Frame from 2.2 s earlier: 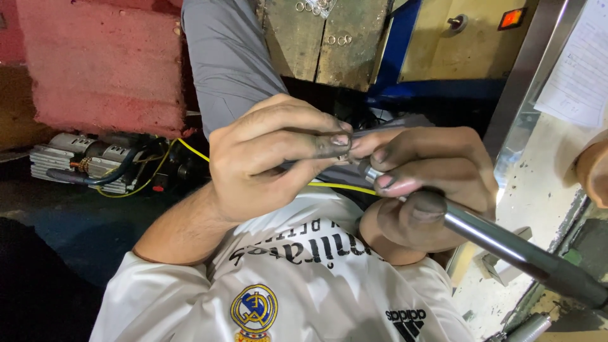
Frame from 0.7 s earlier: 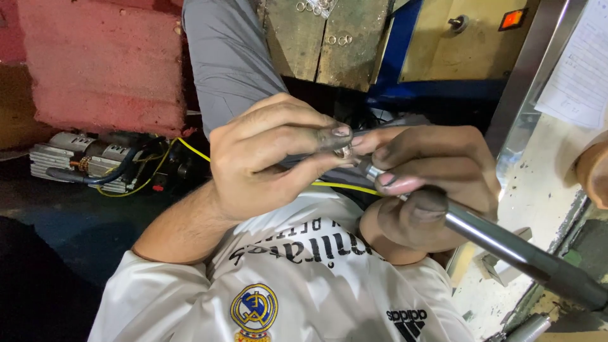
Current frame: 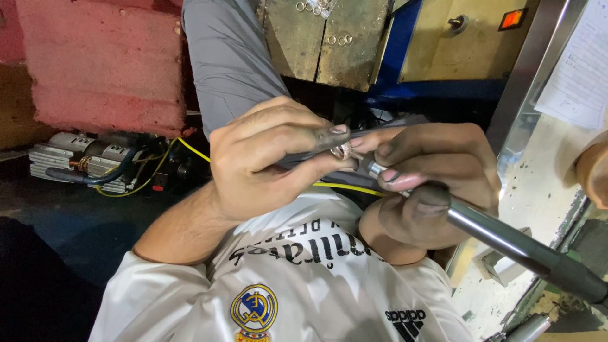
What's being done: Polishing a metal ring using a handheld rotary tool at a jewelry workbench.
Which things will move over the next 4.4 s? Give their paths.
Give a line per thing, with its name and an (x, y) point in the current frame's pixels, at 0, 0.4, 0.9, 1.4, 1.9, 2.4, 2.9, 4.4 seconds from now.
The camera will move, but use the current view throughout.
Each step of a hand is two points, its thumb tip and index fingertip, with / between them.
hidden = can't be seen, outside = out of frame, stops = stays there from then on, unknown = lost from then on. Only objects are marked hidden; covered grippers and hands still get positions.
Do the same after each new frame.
left hand: (350, 162)/(334, 147) (351, 165)/(328, 146) (354, 168)/(329, 144) (356, 171)/(330, 146) (356, 174)/(332, 149) (355, 176)/(334, 148) (348, 168)/(340, 145) (348, 168)/(338, 147)
right hand: (389, 202)/(393, 171) (414, 204)/(388, 178) (419, 201)/(392, 174) (428, 197)/(395, 171) (429, 201)/(393, 176) (429, 205)/(394, 183) (427, 204)/(395, 180) (402, 207)/(392, 180)

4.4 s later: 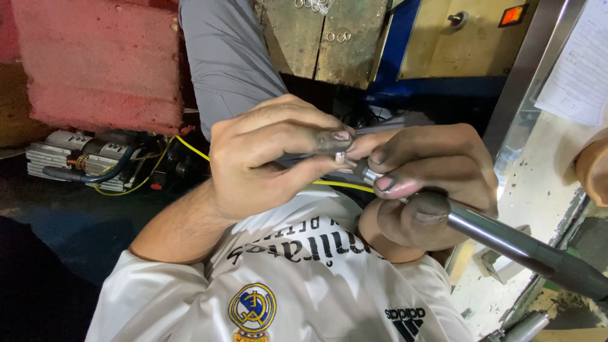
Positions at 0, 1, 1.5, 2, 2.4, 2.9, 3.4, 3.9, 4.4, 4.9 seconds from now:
small metal ring: (340, 158) (340, 156) (338, 155) (338, 153) (334, 143) (342, 147) (345, 154) stops
steel handheld rotary tool with yellow hose: (483, 229) (482, 229) (480, 229) (520, 220) (519, 203) (508, 231) (489, 235) stops
left hand: (346, 166)/(337, 146) (350, 163)/(335, 144) (349, 166)/(335, 144) (347, 165)/(345, 144) (345, 160)/(337, 132) (350, 166)/(340, 131) (353, 173)/(339, 145) stops
right hand: (401, 206)/(391, 179) (418, 205)/(391, 180) (421, 203)/(391, 180) (534, 251)/(497, 169) (480, 198)/(523, 138) (473, 229)/(438, 188) (433, 218)/(399, 185) (421, 210)/(397, 182) (428, 210)/(396, 180) (430, 211)/(399, 185)

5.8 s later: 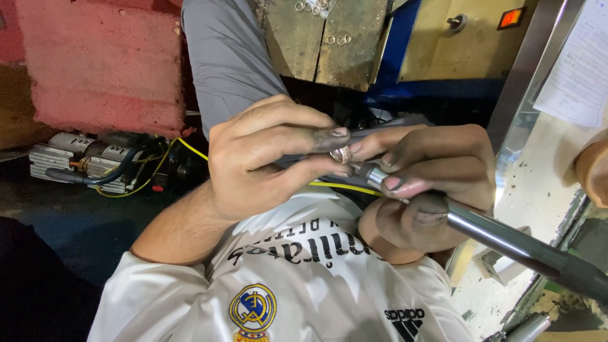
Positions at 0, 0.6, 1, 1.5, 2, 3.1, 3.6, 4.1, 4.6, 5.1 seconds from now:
right hand: (424, 208)/(394, 183) (415, 201)/(396, 179) (422, 208)/(395, 178) (384, 209)/(393, 176) (409, 206)/(392, 176) (402, 214)/(390, 183) (415, 209)/(394, 177) (419, 203)/(396, 179) (411, 205)/(396, 177) (406, 211)/(396, 180)

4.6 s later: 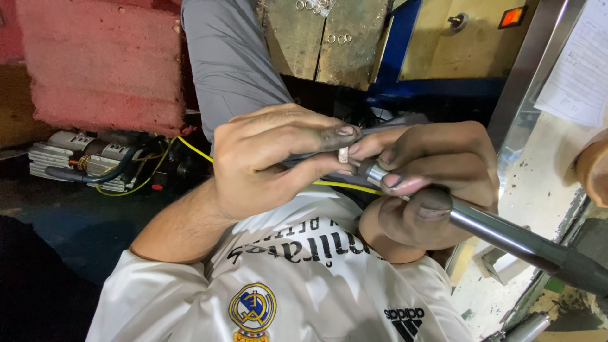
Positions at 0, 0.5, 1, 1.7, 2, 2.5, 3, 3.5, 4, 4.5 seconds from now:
steel handheld rotary tool with yellow hose: (484, 225) (483, 232) (487, 231) (486, 228) (488, 229) (492, 234) (485, 230) (484, 228) (479, 226) (479, 226)
right hand: (412, 204)/(397, 176) (406, 210)/(396, 179) (426, 208)/(396, 178) (427, 201)/(397, 173) (434, 197)/(396, 177) (439, 203)/(394, 177) (433, 198)/(393, 173) (430, 202)/(393, 174) (425, 200)/(389, 173) (424, 199)/(389, 172)

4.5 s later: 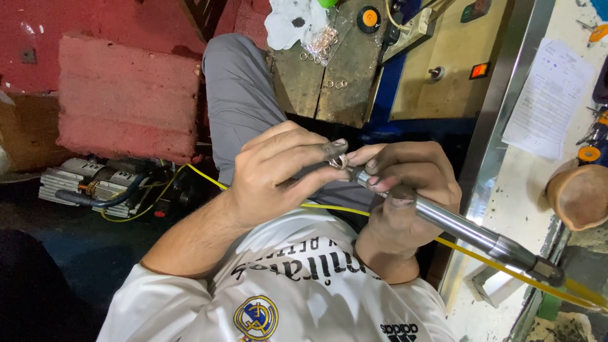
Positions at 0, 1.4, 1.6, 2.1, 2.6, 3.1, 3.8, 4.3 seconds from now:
steel handheld rotary tool with yellow hose: (448, 220) (452, 220) (452, 219) (453, 222) (449, 218) (451, 216) (451, 216) (465, 218)
right hand: (403, 196)/(378, 184) (412, 198)/(381, 188) (411, 200)/(381, 187) (410, 201)/(383, 189) (408, 197)/(379, 185) (412, 195)/(383, 186) (411, 194)/(384, 183) (423, 183)/(399, 184)

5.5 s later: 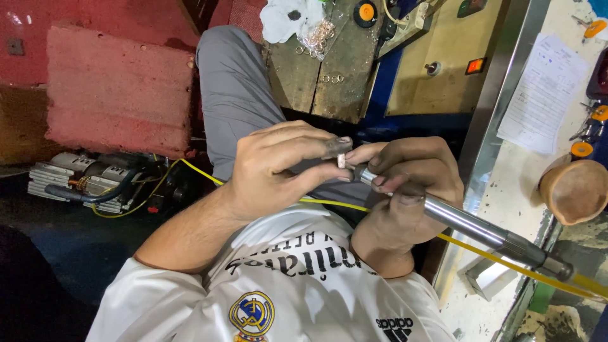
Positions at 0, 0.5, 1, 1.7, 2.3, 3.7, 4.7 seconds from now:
left hand: (350, 178)/(342, 153) (346, 172)/(339, 152) (347, 172)/(336, 150) (347, 176)/(334, 153) (348, 178)/(337, 149) (339, 162)/(321, 158) (338, 161)/(323, 161)

